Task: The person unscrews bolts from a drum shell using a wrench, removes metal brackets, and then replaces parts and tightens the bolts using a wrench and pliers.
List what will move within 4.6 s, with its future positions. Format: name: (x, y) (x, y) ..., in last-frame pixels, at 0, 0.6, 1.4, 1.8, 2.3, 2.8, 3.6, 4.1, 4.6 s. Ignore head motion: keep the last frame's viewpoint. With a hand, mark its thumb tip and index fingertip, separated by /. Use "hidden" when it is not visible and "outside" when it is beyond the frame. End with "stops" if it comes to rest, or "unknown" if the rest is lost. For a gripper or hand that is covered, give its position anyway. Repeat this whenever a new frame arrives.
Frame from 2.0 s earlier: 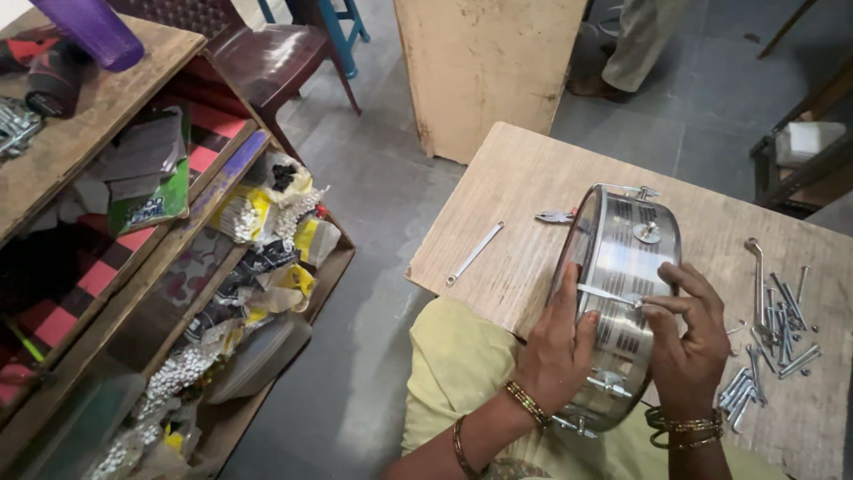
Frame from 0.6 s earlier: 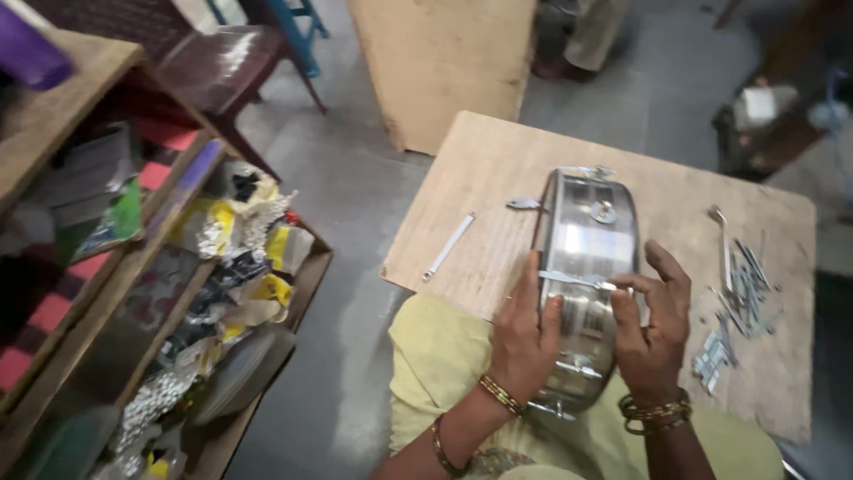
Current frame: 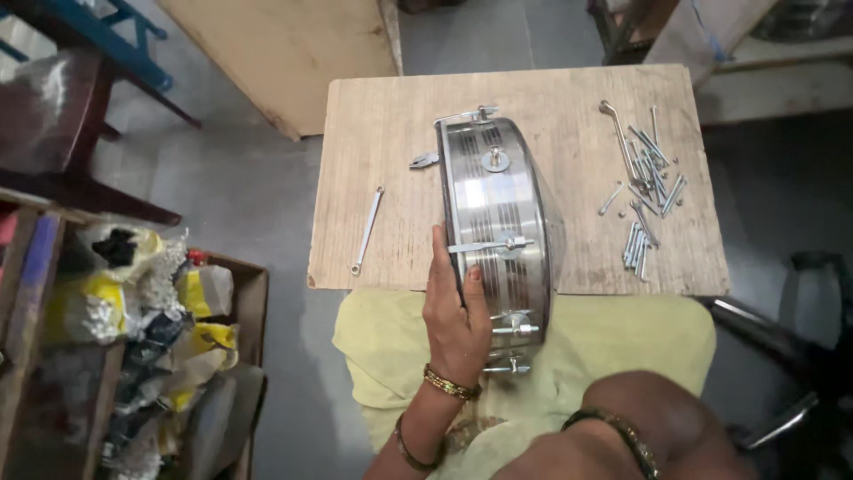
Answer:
steel drum shell: (498, 240) (494, 236) (488, 244) (485, 243) (486, 242) (486, 244) (472, 249) (471, 219) (469, 222)
left hand: (470, 271)/(435, 226) (466, 272)/(430, 230) (462, 267)/(426, 225) (458, 267)/(419, 225) (458, 265)/(419, 224) (456, 265)/(421, 221) (465, 156)/(410, 136) (456, 221)/(408, 173) (458, 222)/(423, 195)
right hand: (496, 369)/(487, 363) (518, 351)/(508, 344) (511, 251)/(510, 236) (508, 239)/(505, 233) (506, 239)/(504, 232) (505, 239)/(503, 229) (498, 238)/(493, 226) unknown

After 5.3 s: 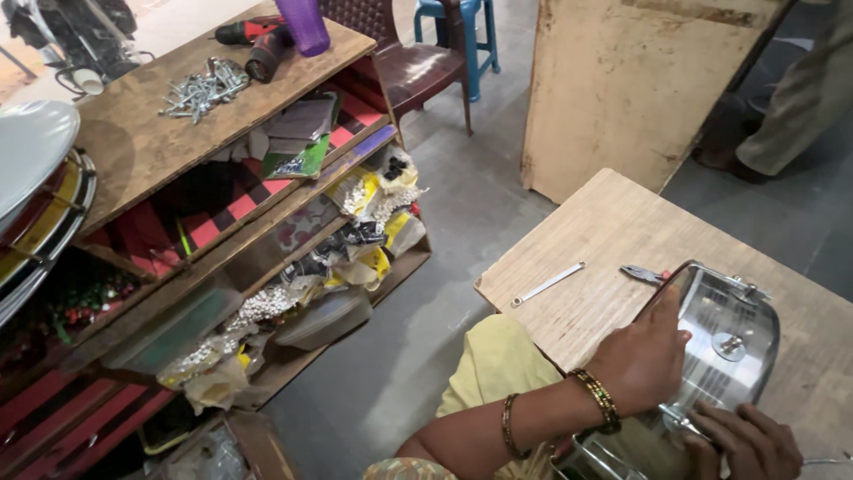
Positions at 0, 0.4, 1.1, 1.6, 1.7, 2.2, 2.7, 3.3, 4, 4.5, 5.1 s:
steel drum shell: (700, 373) (695, 390) (689, 385) (698, 392) (688, 392) (700, 388) (715, 403) (714, 400) (709, 402) (725, 407) (718, 399)
steel hook bolt: (830, 464) (830, 464) (830, 464) (830, 464) (837, 467) (776, 471) outside (836, 356) (747, 366) (745, 367) (749, 361)
left hand: (686, 340)/(670, 285) (679, 352)/(668, 294) (661, 334)/(657, 296) (665, 342)/(668, 307) (653, 342)/(654, 309) (665, 337)/(663, 296) (687, 351)/(683, 308) (697, 356)/(690, 311) (689, 358)/(682, 311) (704, 366)/(691, 321) (696, 356)/(692, 298)
right hand: (688, 430)/(700, 418) (682, 440)/(690, 431) outside outside/(815, 479) (793, 469)/(804, 470) outside outside (801, 363)/(820, 344) (767, 405)/(785, 396) (783, 392)/(773, 388) (777, 401)/(787, 385)

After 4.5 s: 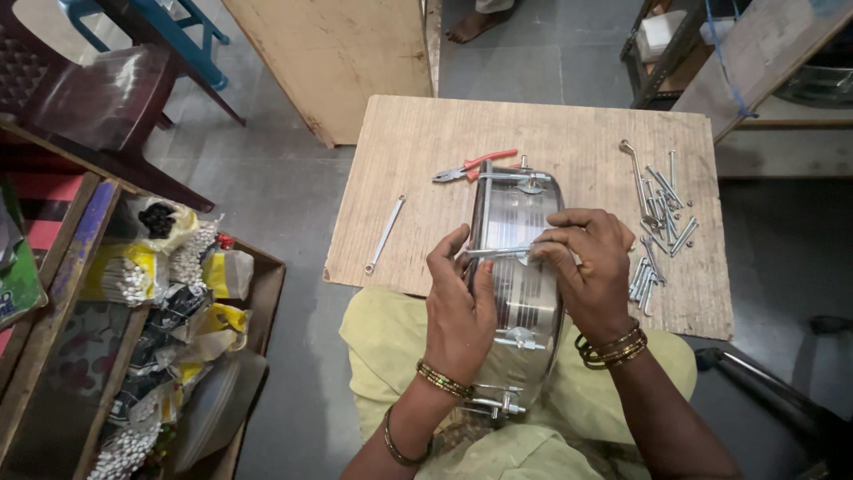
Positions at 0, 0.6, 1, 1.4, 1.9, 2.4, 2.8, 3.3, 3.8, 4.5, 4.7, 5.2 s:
steel hook bolt: (504, 252) (507, 245) (511, 256) (504, 265) (500, 265) (506, 257) (513, 257) (509, 255) (505, 254) (502, 253) (503, 249) (504, 271)
left hand: (485, 265)/(458, 231) (477, 259)/(447, 211) (487, 272)/(460, 223) (486, 276)/(463, 225) (481, 274)/(459, 232) (484, 273)/(462, 230) (486, 278)/(465, 235) (488, 283)/(467, 238) (484, 279)/(463, 235) (488, 282)/(467, 238) (488, 281)/(467, 236) (484, 304)/(462, 257)
right hand: (543, 246)/(538, 245) (544, 256)/(544, 238) (545, 248)/(549, 237) (542, 254)/(545, 248) (539, 259)/(546, 247) (548, 251)/(559, 202) (548, 235)/(578, 174) (554, 263)/(560, 232) (539, 269)/(543, 252) (544, 267)/(546, 252) (544, 264)/(542, 256) (536, 292)/(538, 281)

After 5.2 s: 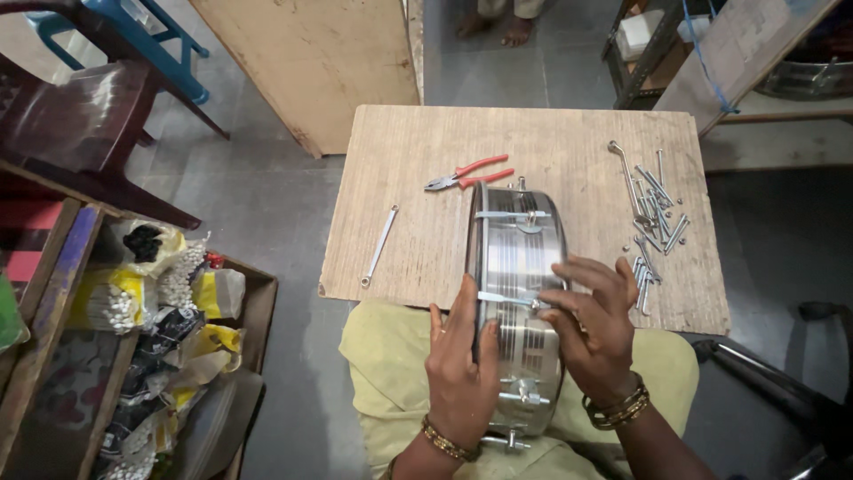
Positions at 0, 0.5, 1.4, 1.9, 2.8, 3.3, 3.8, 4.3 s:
steel drum shell: (517, 309) (518, 305) (520, 303) (492, 322) (478, 303) (497, 252) (479, 280) (482, 259)
steel hook bolt: (514, 300) (514, 293) (511, 289) (493, 293) (452, 286) (452, 299) (471, 365) (460, 347)
left hand: (490, 325)/(465, 278) (490, 319)/(466, 273) (491, 314)/(467, 270) (480, 229)/(440, 189) (433, 216)/(426, 217) (425, 266)/(425, 229) (447, 323)/(427, 285) (435, 301)/(417, 271)
right hand: (542, 310)/(544, 298) (544, 300)/(543, 290) (538, 299)/(537, 282) (539, 296)/(535, 276) (516, 338)/(501, 345) (549, 249)/(525, 252) (542, 237)/(513, 240) (590, 291)/(586, 285)

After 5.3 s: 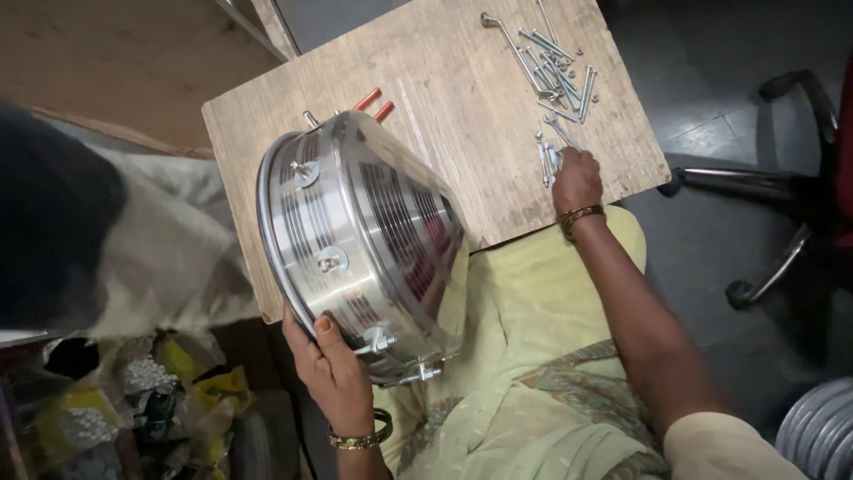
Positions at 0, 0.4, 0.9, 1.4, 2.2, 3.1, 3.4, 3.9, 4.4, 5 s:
steel drum shell: (360, 247) (360, 247) (356, 245) (361, 262) (370, 261) (365, 262) (362, 262) stops
steel hook bolt: (372, 345) (368, 329) (368, 309) (384, 325) (400, 335) (414, 331) (412, 327) (405, 324) stops
steel hook bolt: (557, 163) (557, 166) (520, 172) (376, 242) (379, 245) (408, 214) (418, 201) (378, 218) (415, 200) (366, 218)
left hand: (319, 320)/(295, 294) (314, 307)/(290, 281) (312, 292)/(283, 267) (326, 298)/(275, 267) (354, 303)/(300, 266) (372, 297)/(311, 264) (375, 296)/(309, 262) (378, 289)/(310, 259) (351, 289)/(282, 259) (353, 290)/(281, 261)
right hand: (562, 172)/(564, 157) (566, 173)/(566, 159) (558, 162)/(548, 153) (391, 245)/(392, 219) (325, 257)/(331, 230) (385, 229)/(399, 214) (391, 220)/(407, 195) (346, 238)/(377, 215) (445, 200)/(438, 184) (404, 216)/(394, 202)

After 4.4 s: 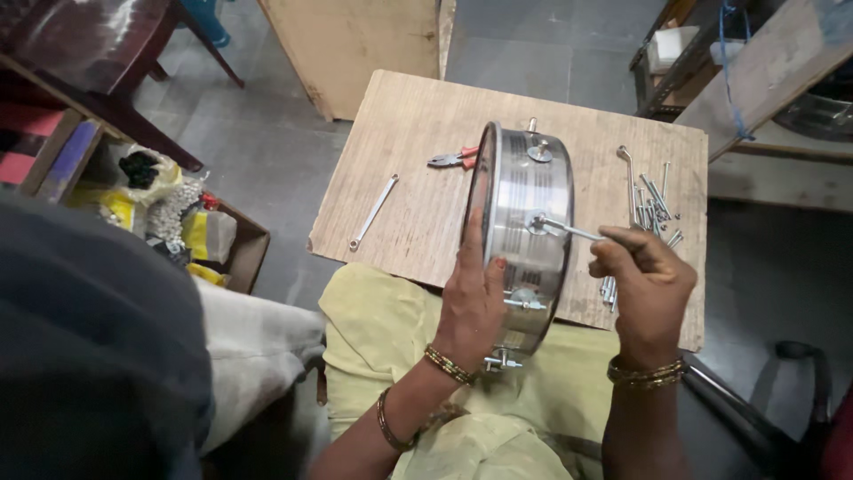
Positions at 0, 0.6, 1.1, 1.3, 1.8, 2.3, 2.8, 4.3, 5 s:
steel hook bolt: (522, 303) (523, 307) (521, 306) (518, 306) (514, 305) (500, 304) (499, 300) stops
steel hook bolt: (573, 231) (533, 220) (519, 218) (520, 218) (518, 217) stops
left hand: (499, 260)/(473, 206) (500, 261)/(475, 206) (499, 260)/(473, 207) (497, 259)/(466, 204) (496, 256)/(476, 209) (485, 227)/(486, 208) (491, 221)/(492, 205) (483, 216)/(477, 197) (484, 217)/(467, 188)
right hand: (603, 243)/(604, 229) (564, 235)/(571, 220) (550, 233)/(555, 221) (554, 235)/(557, 225) (548, 232)/(560, 222) (543, 235)/(549, 211) (548, 233)/(545, 210) (537, 227)/(538, 208) (536, 237)/(545, 216)

